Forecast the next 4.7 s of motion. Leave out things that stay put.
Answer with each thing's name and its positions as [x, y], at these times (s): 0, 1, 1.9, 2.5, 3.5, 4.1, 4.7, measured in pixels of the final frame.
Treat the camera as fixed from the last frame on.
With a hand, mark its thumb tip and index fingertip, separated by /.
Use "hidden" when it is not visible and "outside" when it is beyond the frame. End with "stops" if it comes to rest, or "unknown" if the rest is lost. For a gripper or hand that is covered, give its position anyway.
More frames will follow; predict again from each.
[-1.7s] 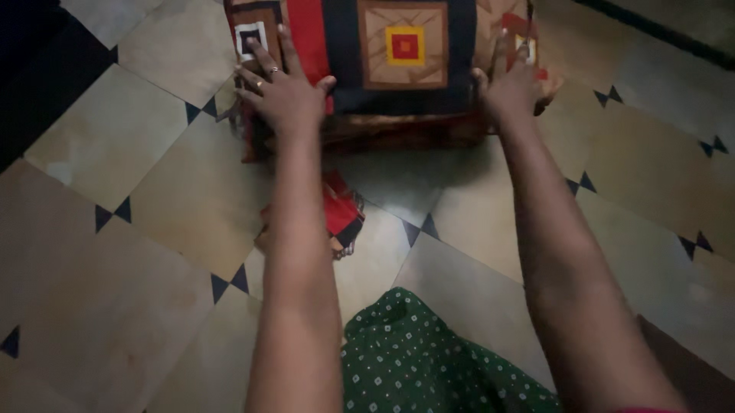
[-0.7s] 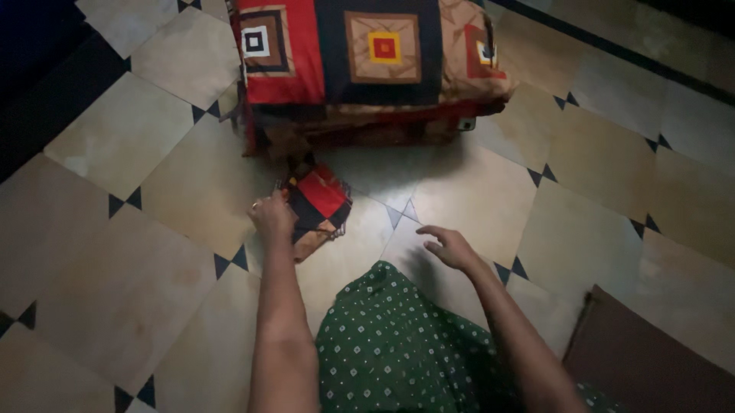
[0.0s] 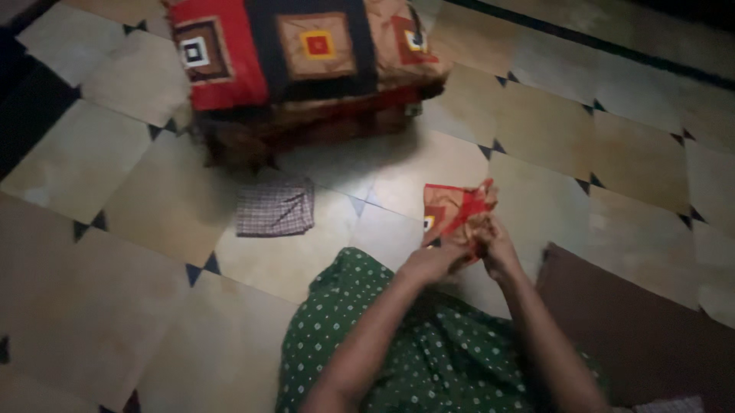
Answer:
red, black and tan patterned pillowcase: [457, 218] [466, 224] [447, 226] [450, 236] [444, 241] [447, 243] [450, 238]
left hand: [453, 277]/[466, 258] [435, 210]/[434, 206] [400, 234]/[386, 218] [395, 236]/[383, 224] [394, 230]/[385, 213] [393, 229]/[387, 216] [391, 202]/[385, 202]
right hand: [473, 231]/[471, 220] [493, 226]/[490, 217] [502, 255]/[503, 245] [497, 254]/[509, 237] [497, 239]/[506, 235] [494, 263]/[483, 261] [515, 222]/[515, 217]

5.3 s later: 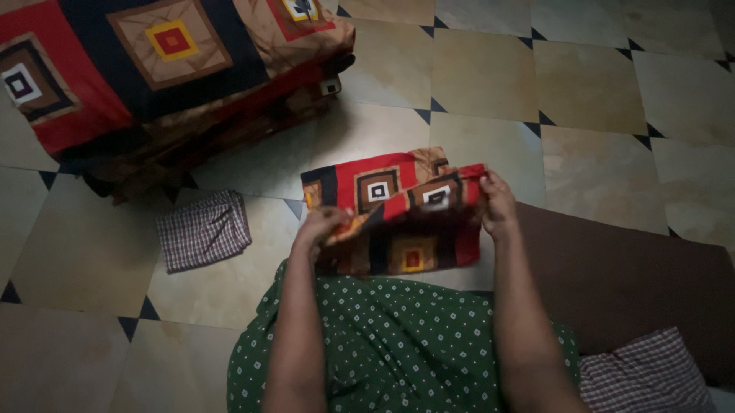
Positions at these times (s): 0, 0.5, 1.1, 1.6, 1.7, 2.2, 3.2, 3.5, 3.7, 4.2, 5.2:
red, black and tan patterned pillowcase: [393, 215] [386, 219] [382, 223] [418, 171] [447, 148] [421, 151] stops
left hand: [347, 215]/[345, 216] [328, 248]/[323, 243] [324, 230]/[317, 229] [338, 192]/[338, 184] [345, 188]/[346, 182] [347, 232]/[343, 218] [349, 226]/[354, 219] [350, 226]/[350, 204] [351, 218]/[348, 203] [349, 225]/[354, 209] [368, 230]/[377, 224]
right hand: [484, 179]/[475, 172] [460, 241]/[462, 235] [439, 243]/[441, 219] [493, 179]/[495, 166] [506, 173]/[512, 160] [462, 233]/[460, 211] [455, 215]/[456, 208] [462, 208]/[459, 191] [464, 204]/[465, 184] [458, 210]/[458, 198] [470, 203]/[482, 179]

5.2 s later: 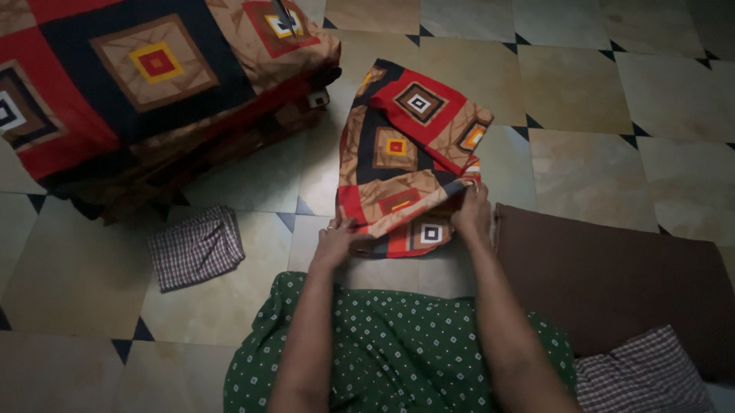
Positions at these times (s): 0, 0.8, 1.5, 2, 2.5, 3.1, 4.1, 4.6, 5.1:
red, black and tan patterned pillowcase: [409, 161] [409, 161] [408, 160] [407, 163] [404, 163] [408, 161] [403, 165] [407, 143] [403, 146]
brown pillow: [612, 288] [612, 288] [612, 288] [612, 288] [609, 289] [608, 273] [580, 296] [425, 325] [421, 321]
left hand: [358, 241]/[367, 234] [357, 249]/[361, 234] [338, 238]/[348, 210] [354, 252]/[349, 206] [340, 237]/[348, 207] [344, 245]/[351, 209] [358, 259]/[351, 212] [344, 235]/[345, 207] [339, 216]/[329, 193]
right hand: [459, 209]/[470, 186] [453, 211]/[465, 195] [452, 211]/[463, 189] [498, 214]/[512, 204] [509, 255]/[526, 209] [609, 225]/[642, 216] [456, 207]/[469, 194] [392, 190]/[397, 181] [397, 206]/[398, 197]

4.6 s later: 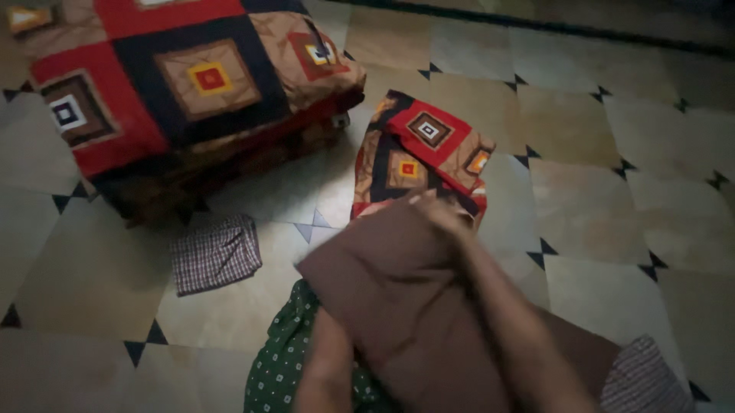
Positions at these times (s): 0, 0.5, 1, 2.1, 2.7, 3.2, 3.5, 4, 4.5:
brown pillow: [442, 327] [437, 326] [435, 325] [436, 319] [438, 313] [438, 307] [444, 298] [459, 315] [466, 315]
left hand: [361, 243]/[362, 216] [357, 224]/[349, 202] [360, 223]/[353, 200] [328, 234]/[338, 210] [328, 238]/[327, 230] [326, 230]/[323, 230] [344, 228]/[339, 226] [362, 246]/[353, 235] [377, 245]/[378, 234]
right hand: [406, 201]/[410, 194] [410, 217]/[410, 210] [406, 214]/[407, 208] [436, 215]/[445, 199] [460, 201]/[463, 201] [448, 198]/[452, 199] [487, 182]/[485, 182] [471, 234]/[479, 217] [490, 219]/[493, 215]

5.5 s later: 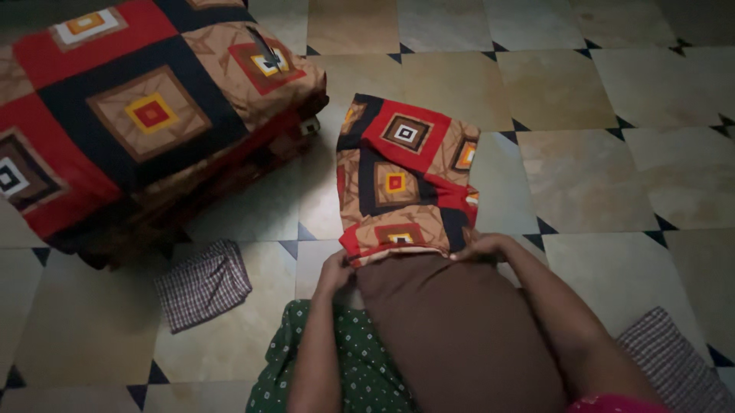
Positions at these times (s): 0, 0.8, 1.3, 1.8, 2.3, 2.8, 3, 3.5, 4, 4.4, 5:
red, black and tan patterned pillowcase: [408, 179] [435, 138] [421, 141] [422, 133] [415, 137] [394, 157] [397, 152] [399, 151] [384, 155] [392, 151] [379, 160]
brown pillow: [457, 327] [416, 259] [410, 261] [425, 235] [427, 226] [426, 252] [424, 252] [420, 258] [408, 253] stops
left hand: [355, 266]/[356, 253] [371, 246]/[352, 229] [353, 259]/[350, 254] [353, 157]/[358, 155] [349, 201]/[349, 198] [359, 249]/[360, 244] [346, 232]/[343, 215] [349, 228]/[345, 209] [334, 237]/[336, 234] [350, 209]/[346, 198] [336, 242]/[340, 240]
right hand: [454, 256]/[454, 231] [455, 193]/[480, 181] [418, 227]/[425, 198] [416, 231]/[422, 197] [414, 226]/[425, 192] [413, 223]/[433, 193] [410, 220]/[435, 194] [410, 224]/[429, 209] [451, 198]/[448, 181] [453, 196]/[453, 195] [448, 192]/[448, 179]

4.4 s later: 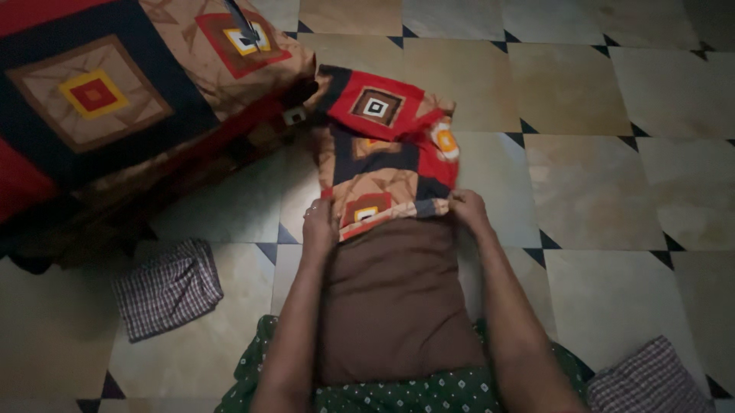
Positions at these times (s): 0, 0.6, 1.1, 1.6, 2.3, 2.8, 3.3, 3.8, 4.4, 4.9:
red, black and tan patterned pillowcase: [385, 149] [370, 158] [378, 156] [384, 160] [371, 173] [370, 168] [369, 165] [373, 164] [380, 168] [381, 166]
left hand: [335, 214]/[331, 201] [320, 246]/[324, 244] [330, 214]/[319, 197] [318, 219]/[317, 210] [309, 254]/[315, 250] [401, 200]/[401, 189] [419, 185]/[422, 182] [419, 190]/[420, 187] [417, 231]/[414, 233] [386, 209]/[384, 207]
right hand: [449, 200]/[449, 199] [444, 196]/[445, 182] [450, 198]/[445, 188] [454, 235]/[455, 230] [434, 218]/[439, 236] [443, 192]/[443, 183] [443, 190]/[440, 195] [442, 216]/[445, 215] [443, 231]/[446, 228] [445, 204]/[451, 202]

